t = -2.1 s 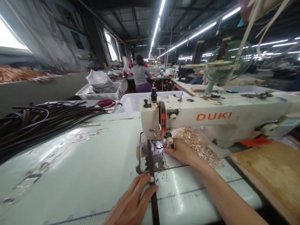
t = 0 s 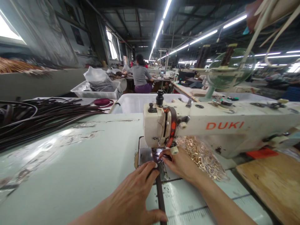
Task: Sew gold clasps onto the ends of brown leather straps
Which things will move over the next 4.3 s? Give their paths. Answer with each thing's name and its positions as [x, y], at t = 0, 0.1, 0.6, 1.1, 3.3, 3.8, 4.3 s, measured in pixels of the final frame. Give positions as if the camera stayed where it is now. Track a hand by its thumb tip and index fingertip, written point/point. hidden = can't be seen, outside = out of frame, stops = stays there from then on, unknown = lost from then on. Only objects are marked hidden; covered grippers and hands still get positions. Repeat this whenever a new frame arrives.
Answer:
brown leather strap: [159, 191] [159, 191] [159, 192] [160, 196] [174, 177] [169, 196] [171, 222]
pink-handled thread snips: [166, 157] [167, 157] [170, 157] [187, 191] [163, 202] hidden hidden
left hand: [165, 219]/[159, 171] [165, 217]/[157, 170] [164, 214]/[159, 168] [149, 152]/[141, 152] [159, 164]/[150, 140] [171, 211]/[175, 189] outside
right hand: [164, 157]/[160, 157] [164, 157]/[161, 157] [165, 157]/[163, 158] [180, 191]/[180, 201] [157, 212]/[152, 194] outside outside

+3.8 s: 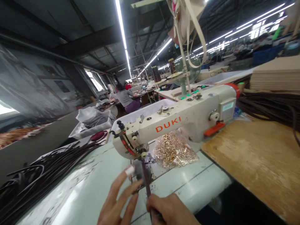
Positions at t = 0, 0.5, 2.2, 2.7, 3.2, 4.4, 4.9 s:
brown leather strap: [148, 187] [144, 202] [152, 202] [152, 203] [154, 205] [150, 190] [148, 190]
left hand: [135, 193]/[138, 179] [144, 220]/[148, 223] [138, 163]/[140, 165] [140, 163]/[141, 164] [142, 163]/[142, 163] [139, 165]/[142, 165] [139, 162]/[142, 164]
right hand: [155, 220]/[148, 216] [167, 209]/[173, 216] unknown

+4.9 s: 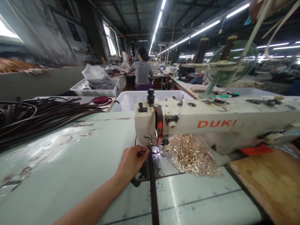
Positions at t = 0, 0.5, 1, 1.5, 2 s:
brown leather strap: [153, 186] [155, 195] [155, 195] [155, 196] [155, 202]
left hand: [149, 150]/[151, 152] [148, 151]/[149, 151] [149, 151]/[149, 151] [149, 150]/[151, 151] [151, 159]/[149, 157]

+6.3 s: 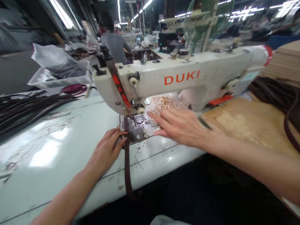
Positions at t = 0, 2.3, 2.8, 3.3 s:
brown leather strap: [127, 162] [133, 144] [137, 147] [138, 142]
left hand: [126, 139]/[127, 134] [133, 146]/[133, 131] [137, 138]/[136, 127] [140, 147]/[136, 132]

